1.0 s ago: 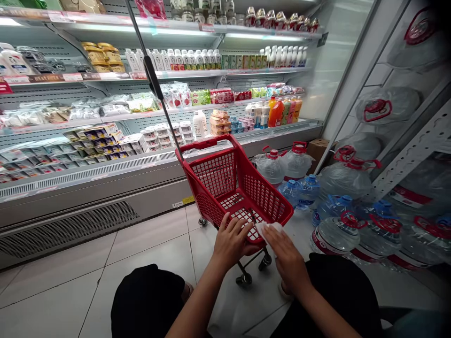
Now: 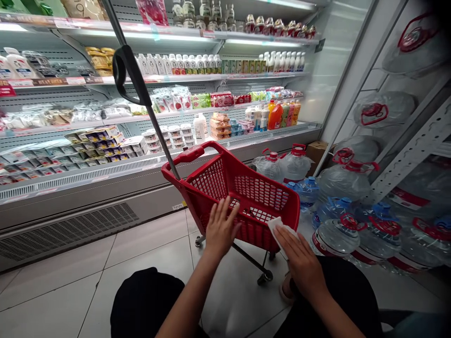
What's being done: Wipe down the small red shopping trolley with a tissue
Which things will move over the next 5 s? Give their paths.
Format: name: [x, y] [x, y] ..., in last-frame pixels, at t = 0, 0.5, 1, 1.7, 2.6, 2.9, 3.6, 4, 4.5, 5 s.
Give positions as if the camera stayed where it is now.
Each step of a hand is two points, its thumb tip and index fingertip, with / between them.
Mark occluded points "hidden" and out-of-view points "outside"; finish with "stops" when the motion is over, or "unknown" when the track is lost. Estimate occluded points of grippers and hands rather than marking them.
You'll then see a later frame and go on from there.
small red shopping trolley: [235, 199] [237, 196] [242, 199] [246, 199] [246, 200] [249, 199] [246, 198] [241, 197] [238, 197] [238, 196]
white tissue: [277, 231] [255, 212] [263, 210] [265, 208] [282, 211] [238, 209] [247, 208] [276, 216] [252, 214] [271, 219]
left hand: [239, 222]/[240, 204] [242, 221]/[246, 203] [235, 210]/[234, 204] [219, 210]/[226, 199] [224, 214]/[231, 200] [229, 216]/[232, 198] [232, 218]/[240, 200] [224, 215]/[235, 196] [236, 225]/[247, 204] [240, 227]/[250, 203]
right hand: [295, 253]/[277, 231] [269, 230]/[254, 210] [272, 228]/[260, 208] [277, 227]/[263, 208] [291, 229]/[280, 208] [250, 225]/[238, 205] [260, 223]/[246, 203] [292, 231]/[276, 211] [264, 228]/[250, 209] [284, 236]/[268, 215]

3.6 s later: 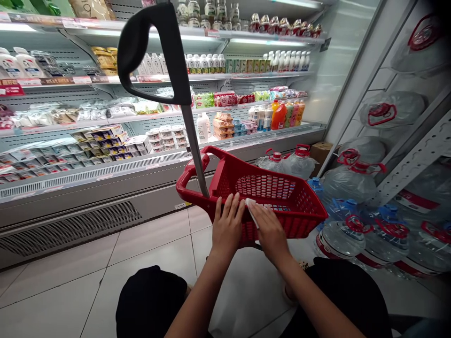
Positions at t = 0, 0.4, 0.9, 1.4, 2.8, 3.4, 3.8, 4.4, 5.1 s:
small red shopping trolley: [250, 197] [246, 196] [243, 196] [242, 195] [238, 194] [238, 195] [240, 196] [240, 201] [246, 200]
white tissue: [252, 207] [281, 216] [257, 213] [276, 220] [267, 237] [282, 226] [258, 241] [263, 214] [258, 214]
left hand: [236, 217]/[244, 200] [227, 215]/[239, 196] [240, 225]/[252, 203] [244, 227]/[254, 203] [249, 228]/[240, 206] [229, 222]/[230, 207] [246, 237]/[248, 223] [221, 237]/[231, 220] [242, 244]/[243, 230]
right hand: [264, 223]/[251, 202] [297, 231]/[281, 211] [269, 228]/[255, 209] [289, 236]/[273, 215] [283, 265]/[260, 240] [301, 237]/[280, 224] [277, 256]/[258, 243] [280, 229]/[263, 218] [273, 231]/[256, 220]

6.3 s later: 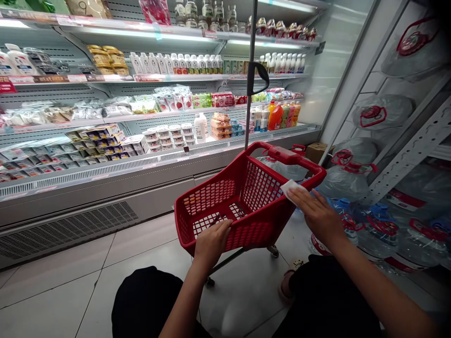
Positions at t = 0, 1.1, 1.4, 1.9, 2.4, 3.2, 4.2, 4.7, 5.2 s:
white tissue: [291, 190] [269, 200] [295, 188] [287, 199] [242, 246] [242, 220] [262, 200] [243, 217] [266, 191]
left hand: [227, 229]/[231, 222] [242, 227]/[258, 209] [242, 227]/[259, 208] [259, 224]/[263, 206] [246, 217]/[253, 205] [227, 236]/[228, 231] [229, 234]/[227, 225] [235, 228]/[230, 210] [225, 236]/[222, 225]
right hand: [311, 207]/[290, 192] [282, 222]/[268, 209] [299, 211]/[295, 189] [289, 217]/[284, 198] [249, 254]/[235, 237] [258, 238]/[240, 227] [277, 213]/[260, 203] [255, 234]/[239, 218] [277, 206]/[264, 192]

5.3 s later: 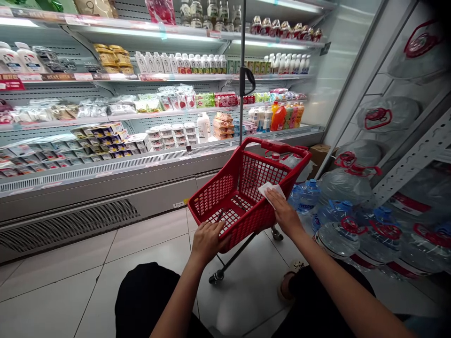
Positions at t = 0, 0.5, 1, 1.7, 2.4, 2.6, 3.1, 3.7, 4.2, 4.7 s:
small red shopping trolley: [246, 194] [240, 195] [237, 195] [238, 195] [243, 195] [241, 194] [238, 188] [232, 189] [226, 191] [230, 192]
white tissue: [269, 191] [237, 227] [265, 200] [261, 217] [265, 226] [263, 223] [255, 228] [272, 217] [276, 216] [275, 220]
left hand: [228, 234]/[226, 223] [233, 234]/[230, 219] [232, 244]/[226, 224] [243, 243]/[235, 229] [232, 243]/[228, 223] [230, 236]/[223, 223] [242, 234]/[244, 215] [241, 235]/[241, 227] [238, 230]/[238, 207] [256, 235]/[260, 209]
right hand: [278, 205]/[266, 190] [251, 242]/[231, 233] [275, 207]/[263, 194] [264, 230]/[254, 218] [269, 245]/[259, 232] [270, 239]/[259, 226] [256, 244]/[246, 231] [272, 230]/[266, 215] [278, 230]/[271, 216] [276, 236]/[268, 220]

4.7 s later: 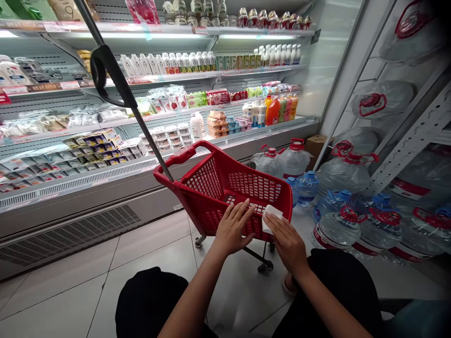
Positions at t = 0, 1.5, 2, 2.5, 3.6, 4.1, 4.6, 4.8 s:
small red shopping trolley: [225, 192] [242, 192] [244, 191] [241, 194] [245, 193] [239, 193] [237, 191] [233, 190]
white tissue: [271, 217] [233, 197] [233, 192] [266, 200] [236, 202] [273, 206] [266, 206] [277, 209]
left hand: [254, 233]/[256, 206] [211, 203]/[220, 187] [222, 205]/[226, 191] [217, 209]/[223, 196] [219, 209]/[228, 195] [217, 214]/[227, 194] [216, 211]/[222, 190] [221, 212]/[224, 191]
right hand: [274, 232]/[264, 218] [238, 210]/[227, 197] [234, 206]/[225, 191] [266, 211]/[258, 197] [241, 208]/[230, 196] [276, 213]/[266, 200] [275, 213]/[263, 200] [287, 216]/[275, 202]

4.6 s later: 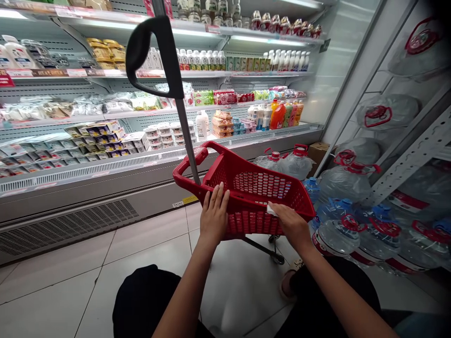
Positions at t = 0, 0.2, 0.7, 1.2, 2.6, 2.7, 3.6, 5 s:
small red shopping trolley: [243, 192] [239, 191] [240, 189] [236, 190] [233, 187] [233, 189] [232, 190] [226, 192]
white tissue: [271, 208] [282, 212] [263, 208] [258, 215] [249, 236] [260, 234] [271, 219] [246, 228]
left hand: [221, 211]/[229, 190] [225, 212]/[230, 191] [229, 215]/[238, 192] [238, 221]/[244, 199] [245, 227]/[250, 214] [244, 225]/[250, 217] [218, 219]/[224, 210] [226, 232]/[234, 222]
right hand: [281, 217]/[269, 203] [292, 220]/[281, 206] [273, 214]/[261, 201] [269, 221]/[255, 208] [263, 245]/[248, 236] [267, 241]/[254, 232] [277, 233]/[267, 223] [251, 243]/[238, 235]

